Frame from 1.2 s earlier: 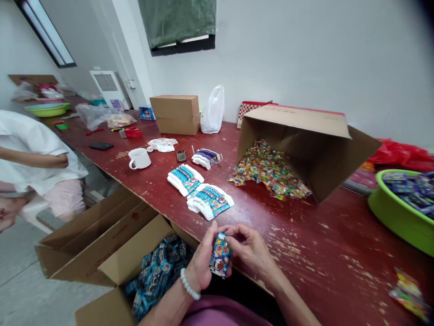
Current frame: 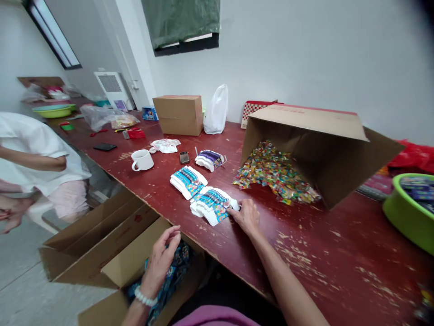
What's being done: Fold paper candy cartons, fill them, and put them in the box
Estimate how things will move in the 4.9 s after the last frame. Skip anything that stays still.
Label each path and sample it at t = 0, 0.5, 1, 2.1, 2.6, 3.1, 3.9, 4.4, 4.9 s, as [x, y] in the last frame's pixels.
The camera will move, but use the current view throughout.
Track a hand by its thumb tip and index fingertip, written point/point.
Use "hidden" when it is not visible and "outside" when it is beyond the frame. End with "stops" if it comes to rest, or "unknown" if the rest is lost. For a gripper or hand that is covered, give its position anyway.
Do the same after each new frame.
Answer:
blue cartoon candy carton: [222, 207] [224, 246] [234, 257] [233, 261] [230, 266] [230, 263] [228, 254] [218, 260] [208, 266]
left hand: [179, 234]/[179, 228] [219, 236]/[236, 245] [239, 262]/[247, 264] [232, 242]/[232, 242] [227, 234]/[240, 249] [225, 232]/[244, 244] [230, 232]/[234, 225] unknown
right hand: [228, 208]/[235, 205] [236, 220]/[237, 221] [243, 239]/[239, 217] [237, 236]/[239, 238] [237, 239]/[235, 243] [233, 237]/[231, 240] [242, 233]/[235, 227] [292, 186]/[299, 183] [283, 210]/[278, 202]

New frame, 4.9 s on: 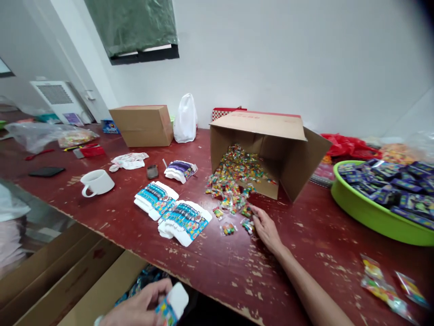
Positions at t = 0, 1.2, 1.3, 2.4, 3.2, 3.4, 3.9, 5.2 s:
blue cartoon candy carton: [170, 308] [191, 298] [190, 300] [189, 305] [186, 297] [183, 291] hidden hidden
blue cartoon candy carton: [193, 222] [193, 222] [193, 222] [193, 222] [193, 222] [193, 222] [193, 222] [184, 300]
left hand: outside/[173, 311] [201, 283]/[207, 271] [191, 269]/[204, 268] [191, 266]/[204, 256] [190, 262]/[200, 253] [184, 258]/[192, 252] [122, 280]/[126, 273] [180, 306]/[200, 291]
right hand: [252, 214]/[248, 207] [207, 272]/[202, 272] [212, 267]/[205, 259] [201, 282]/[199, 286] outside/[187, 274] [188, 308]/[180, 263] [192, 240]/[199, 215] [191, 271]/[190, 253]

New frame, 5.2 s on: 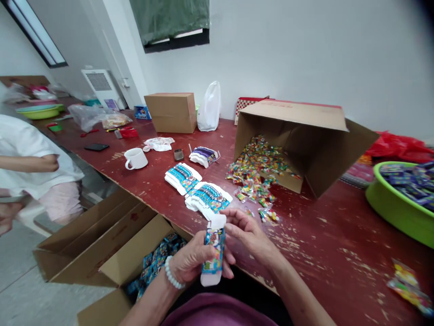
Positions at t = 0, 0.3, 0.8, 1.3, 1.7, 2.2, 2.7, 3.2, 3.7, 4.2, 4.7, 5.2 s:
blue cartoon candy carton: [213, 251] [213, 247] [218, 234] [219, 247] [218, 255] [221, 250] [216, 252] [191, 293] [211, 254] [215, 252] [222, 250] [221, 259]
small clear candy packet: [246, 213] [246, 213] [246, 213] [246, 213] [246, 213] [246, 213] [246, 213] [244, 215] [223, 244] [218, 238] hidden hidden
left hand: [216, 249]/[228, 246] [225, 240]/[228, 242] [225, 240]/[211, 208] [223, 235]/[224, 230] [216, 225]/[225, 223] [220, 224]/[235, 231] [222, 230]/[224, 223] [192, 297]/[198, 273] [215, 264]/[218, 250] [221, 260]/[226, 242] [223, 267]/[231, 249] [228, 268]/[234, 249]
right hand: [224, 227]/[221, 216] [222, 235]/[222, 213] [226, 221]/[233, 210] [226, 227]/[227, 222] [226, 231]/[225, 234] [225, 226]/[225, 231] [227, 229]/[220, 229] [244, 217]/[246, 217] [227, 243]/[221, 244] [227, 235]/[225, 235] [234, 237]/[230, 240] [225, 234]/[224, 239]

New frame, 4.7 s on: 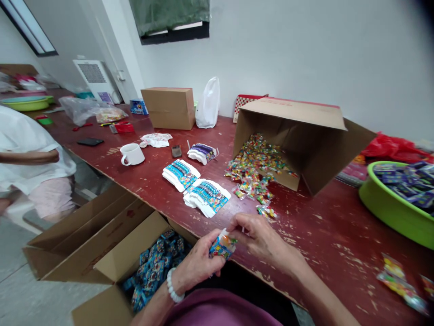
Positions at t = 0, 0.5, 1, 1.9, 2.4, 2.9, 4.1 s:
blue cartoon candy carton: [222, 246] [220, 255] [214, 251] [210, 251] [211, 251] [207, 250] hidden
left hand: [223, 263]/[231, 245] [228, 264]/[234, 245] [221, 237]/[226, 227] [207, 222]/[219, 220] [209, 223]/[222, 223] [207, 226]/[215, 221] [178, 223]/[178, 216]
right hand: [234, 233]/[230, 237] [225, 231]/[224, 235] [221, 240]/[217, 238] [217, 232]/[215, 234] [214, 233]/[219, 237] [207, 267]/[207, 232] [227, 195]/[229, 197]

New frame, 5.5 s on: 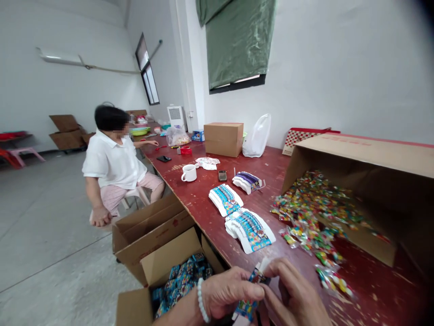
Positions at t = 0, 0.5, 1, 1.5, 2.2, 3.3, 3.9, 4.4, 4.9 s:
blue cartoon candy carton: [251, 292] [248, 299] [256, 304] [265, 284] [268, 287] [262, 297] [265, 294] [253, 294] [247, 285]
left hand: [261, 292]/[273, 311] [259, 308]/[262, 318] outside/[270, 321] [278, 289]/[277, 284] [268, 276]/[267, 260] [258, 259]/[271, 273] [260, 258]/[278, 270] [256, 258]/[273, 266] [257, 269]/[258, 259]
right hand: [263, 282]/[265, 283] [266, 302]/[257, 260] unknown

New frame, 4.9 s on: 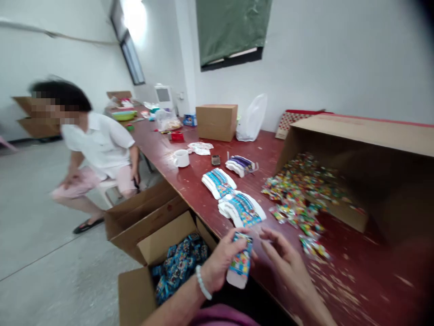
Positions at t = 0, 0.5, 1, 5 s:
blue cartoon candy carton: [239, 259] [213, 300] [239, 267] [241, 267]
small clear candy packet: [309, 245] [310, 245] [282, 251] hidden
left hand: [249, 245]/[250, 236] [212, 300]/[219, 285] [244, 276]/[248, 262] [251, 271]/[253, 256]
right hand: [267, 243]/[265, 233] [316, 248]/[321, 250] [289, 251]/[284, 249] unknown

